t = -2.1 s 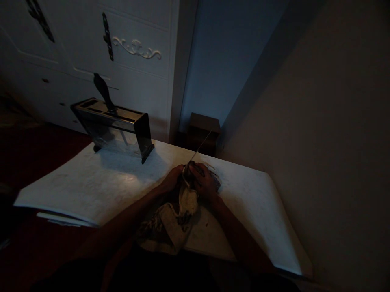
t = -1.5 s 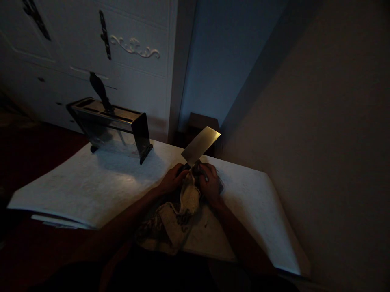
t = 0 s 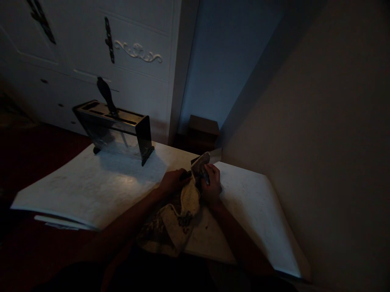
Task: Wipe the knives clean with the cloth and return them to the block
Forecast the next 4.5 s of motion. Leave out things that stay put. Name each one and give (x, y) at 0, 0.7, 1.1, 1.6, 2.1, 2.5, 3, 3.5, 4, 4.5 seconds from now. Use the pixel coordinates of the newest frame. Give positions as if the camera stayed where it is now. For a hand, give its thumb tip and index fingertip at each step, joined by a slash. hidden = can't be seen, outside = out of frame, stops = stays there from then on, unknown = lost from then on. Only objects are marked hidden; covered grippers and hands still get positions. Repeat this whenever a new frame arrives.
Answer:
steel cleaver with black handle: (196, 162) (192, 176) (192, 174) (199, 169) (199, 166) (199, 164) (198, 163) (198, 161) (197, 157) (194, 151)
beige patterned cloth: (185, 204) (192, 202) (190, 204) (196, 202) (200, 199) (199, 199) (198, 200) (197, 197) (192, 206) (185, 211)
right hand: (204, 177)/(204, 165) (210, 173)/(206, 162) (206, 175)/(203, 164) (215, 171)/(213, 160) (223, 171)/(223, 161) (222, 170)/(223, 161) (219, 170)/(224, 158) (222, 169)/(228, 161) (205, 175)/(203, 164) (198, 181)/(192, 174)

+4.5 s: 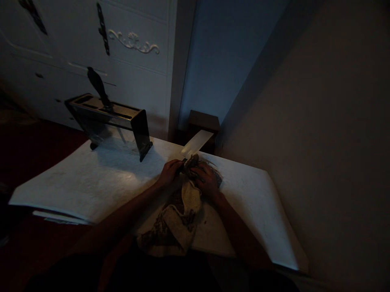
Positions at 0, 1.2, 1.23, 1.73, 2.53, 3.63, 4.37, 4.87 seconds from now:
steel cleaver with black handle: (193, 146) (204, 166) (204, 167) (192, 153) (186, 137) (208, 148) (210, 150) (213, 149)
beige patterned cloth: (184, 207) (199, 189) (199, 189) (199, 186) (185, 202) (188, 207) (192, 209) (192, 209)
left hand: (183, 162)/(183, 167) (189, 181)/(188, 178) (189, 181)/(188, 177) (186, 170)/(183, 169) (187, 166)/(186, 159) (185, 167)/(182, 160) (195, 184)/(197, 180) (189, 176)/(190, 176)
right hand: (197, 177)/(191, 169) (230, 167)/(229, 156) (230, 167)/(229, 156) (226, 165)/(226, 158) (201, 166)/(198, 163) (201, 167)/(201, 167) stops

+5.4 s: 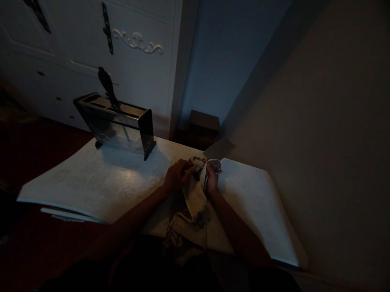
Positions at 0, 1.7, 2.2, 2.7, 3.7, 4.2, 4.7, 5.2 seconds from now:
steel cleaver with black handle: (214, 151) (185, 159) (161, 154) (97, 134) (80, 63) (103, 66) (109, 72) (108, 74)
beige patterned cloth: (194, 205) (190, 195) (191, 196) (192, 193) (193, 189) (192, 185) (193, 188) (193, 191)
left hand: (193, 169)/(190, 166) (159, 172)/(153, 162) (114, 153)/(112, 156) outside outside outside outside outside

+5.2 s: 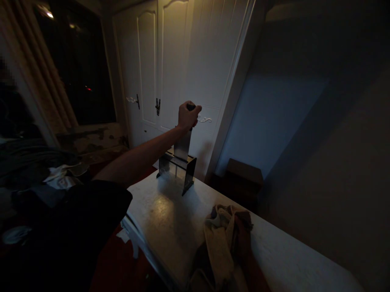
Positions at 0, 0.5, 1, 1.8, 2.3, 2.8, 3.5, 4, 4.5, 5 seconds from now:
steel cleaver with black handle: (183, 140) (183, 144) (183, 158) (182, 168) (181, 172) (186, 167) stops
honing steel with black handle: (180, 152) (180, 152) (180, 152) (180, 152) (180, 152) (180, 152) (176, 150) (175, 150) (174, 129) (178, 128)
left hand: (200, 107)/(194, 110) (199, 113)/(193, 115) (195, 130)/(189, 132) (195, 144)/(189, 147) (196, 147)/(190, 147) (185, 145)/(183, 144) (181, 146)/(177, 141) (181, 143)/(179, 140) (179, 113)/(175, 110) (189, 107)/(184, 102)

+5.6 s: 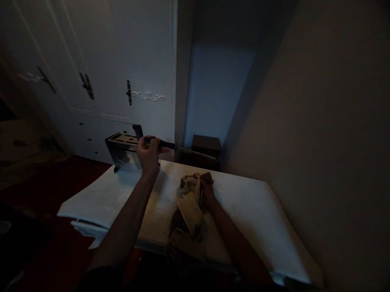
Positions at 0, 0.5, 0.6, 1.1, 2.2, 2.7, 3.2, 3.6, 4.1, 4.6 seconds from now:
beige patterned cloth: (190, 210) (193, 216) (193, 215) (195, 218) (207, 210) (210, 207) (209, 204) (200, 213) (198, 216) (198, 218)
honing steel with black handle: (178, 148) (199, 176) (200, 177) (206, 179) (200, 180) (201, 180) (200, 179) (204, 170) (204, 173) (204, 175)
left hand: (159, 139)/(155, 139) (182, 182)/(179, 179) (186, 186)/(184, 182) (197, 186)/(193, 181) (187, 183)/(186, 180) (188, 177)/(185, 178) (186, 174)/(184, 176) (189, 177)/(188, 176) (194, 182)/(192, 180) (197, 187)/(194, 185)
right hand: (200, 179)/(197, 181) (203, 178)/(199, 180) (205, 178)/(200, 180) (204, 180)/(205, 181) (225, 177)/(225, 177) (233, 178)/(231, 176) (235, 178)/(229, 173) (215, 176)/(210, 177) (202, 182)/(208, 178) (204, 181)/(210, 180)

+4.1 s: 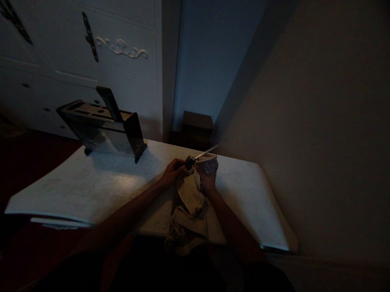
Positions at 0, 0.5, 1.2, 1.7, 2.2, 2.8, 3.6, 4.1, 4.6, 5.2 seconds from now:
honing steel with black handle: (199, 157) (199, 159) (199, 159) (197, 155) (199, 158) (198, 163) (197, 154) (195, 160) (194, 160) (190, 157)
left hand: (187, 167)/(184, 164) (191, 173)/(186, 170) (189, 171)/(189, 170) (188, 172)/(189, 168) (187, 174)/(189, 172) (184, 175)/(189, 172) (181, 171)/(187, 171) (186, 168)/(187, 178) (187, 170)/(182, 179) (182, 164)/(178, 176)

